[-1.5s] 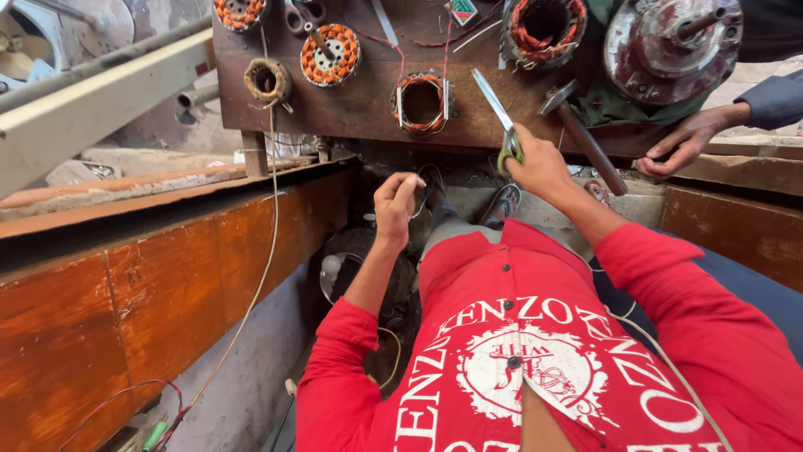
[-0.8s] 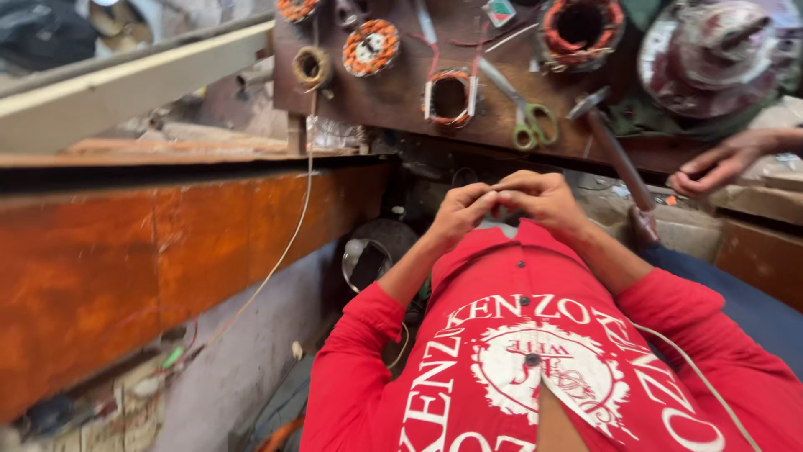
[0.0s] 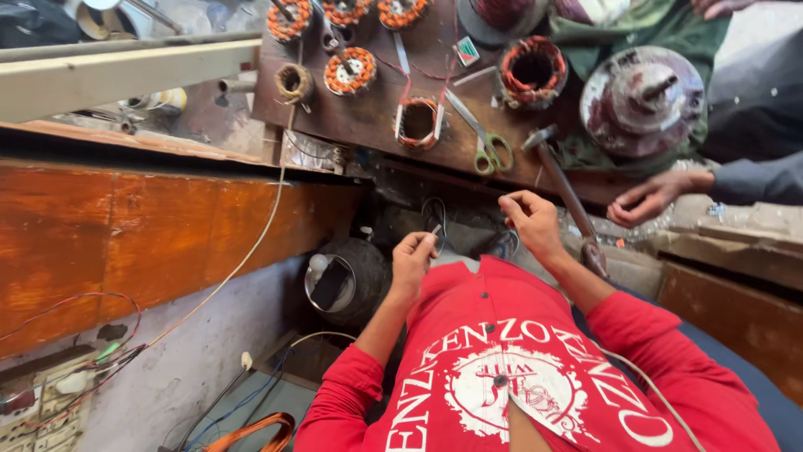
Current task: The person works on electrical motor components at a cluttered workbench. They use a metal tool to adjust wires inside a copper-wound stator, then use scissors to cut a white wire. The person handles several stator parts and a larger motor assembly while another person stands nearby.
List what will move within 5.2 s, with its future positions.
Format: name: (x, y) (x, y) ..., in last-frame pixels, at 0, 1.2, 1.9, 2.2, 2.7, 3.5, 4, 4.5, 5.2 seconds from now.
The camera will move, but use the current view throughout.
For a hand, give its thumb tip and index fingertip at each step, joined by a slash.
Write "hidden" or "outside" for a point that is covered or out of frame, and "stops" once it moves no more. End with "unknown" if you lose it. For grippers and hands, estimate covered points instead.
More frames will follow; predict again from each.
thin white wire piece: (437, 230) (431, 228) (524, 260) (485, 245) (545, 279) (476, 260) (451, 253) (454, 249) (469, 257)
wooden workbench drawer: hidden (544, 221) (553, 224) (564, 218) (567, 222) (552, 199) (538, 195) stops
left hand: (430, 238)/(434, 240) (425, 232)/(429, 235) (504, 266)/(496, 270) (480, 258)/(475, 256) (525, 261)/(524, 265) (461, 277)/(459, 266) (442, 272)/(436, 265) (453, 251)/(451, 254) (466, 258)/(461, 263)
right hand: (503, 204)/(502, 206) (524, 217)/(531, 236) (524, 227)/(531, 238) (533, 220)/(540, 229) (522, 235)/(535, 239) (541, 216)/(539, 215) (542, 203)/(537, 201) (549, 206)/(547, 205) (550, 203)/(547, 202)

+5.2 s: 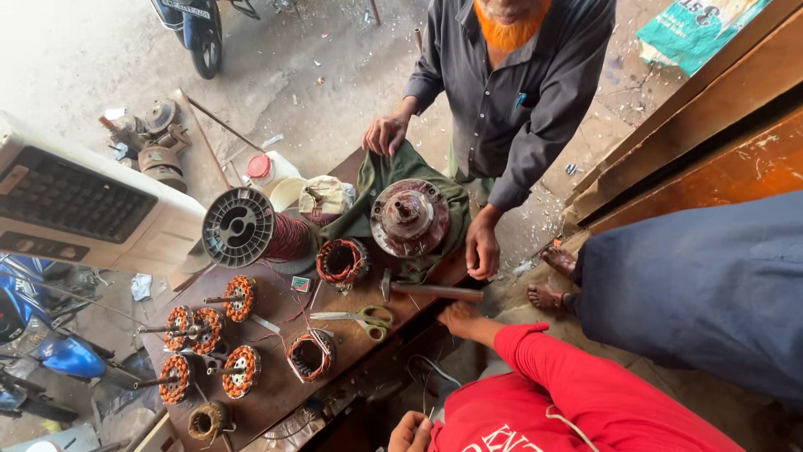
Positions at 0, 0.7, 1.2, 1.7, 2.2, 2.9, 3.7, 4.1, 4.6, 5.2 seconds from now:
thin white wire piece: (430, 413) (430, 414) (423, 399) (415, 382) (418, 385) (422, 391) hidden hidden hidden hidden
left hand: (429, 417)/(430, 424) (425, 423)/(428, 431) (421, 410)/(429, 411) (411, 394)/(415, 399) (408, 386)/(410, 392) (409, 404)/(414, 409) (428, 274)/(377, 255) (427, 272)/(382, 253) stops
right hand: (435, 319)/(435, 319) (440, 321)/(436, 321) (435, 336)/(435, 335) (430, 323)/(428, 324) (431, 325)/(428, 324) (422, 343)/(423, 342) (386, 195)/(394, 222) (380, 212)/(390, 216) (387, 198)/(400, 223) (384, 205)/(400, 226)

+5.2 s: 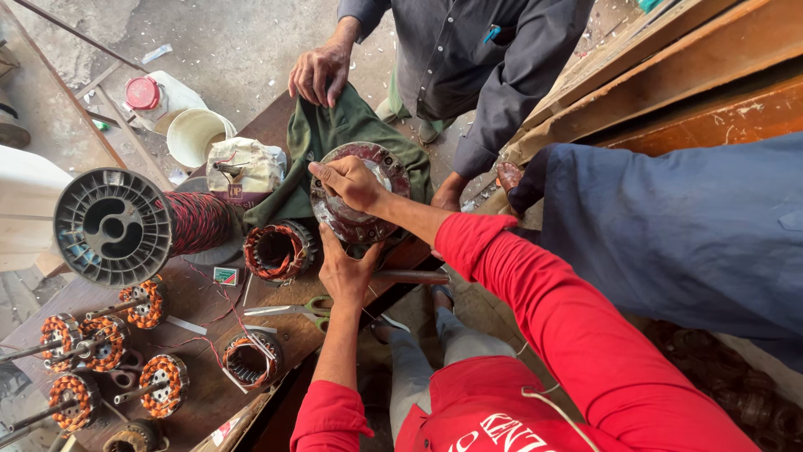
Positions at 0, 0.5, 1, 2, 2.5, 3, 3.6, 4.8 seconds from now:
thin white wire piece: hidden hidden hidden (357, 375) (366, 387) (358, 330) (346, 254) (377, 316)
left hand: (379, 243)/(322, 224) (363, 243)/(338, 243) (384, 375)/(372, 367) (357, 388)/(361, 392) (363, 396)/(368, 400) (323, 356)/(335, 354) (311, 252)/(323, 246) (318, 304)/(337, 298)
right hand: (316, 167)/(339, 194) (278, 240)/(302, 227) (346, 393)/(366, 371) (357, 287)/(357, 279) (347, 245)/(350, 224) (415, 185)/(386, 181) (435, 190)/(384, 191) (524, 125)/(446, 115)

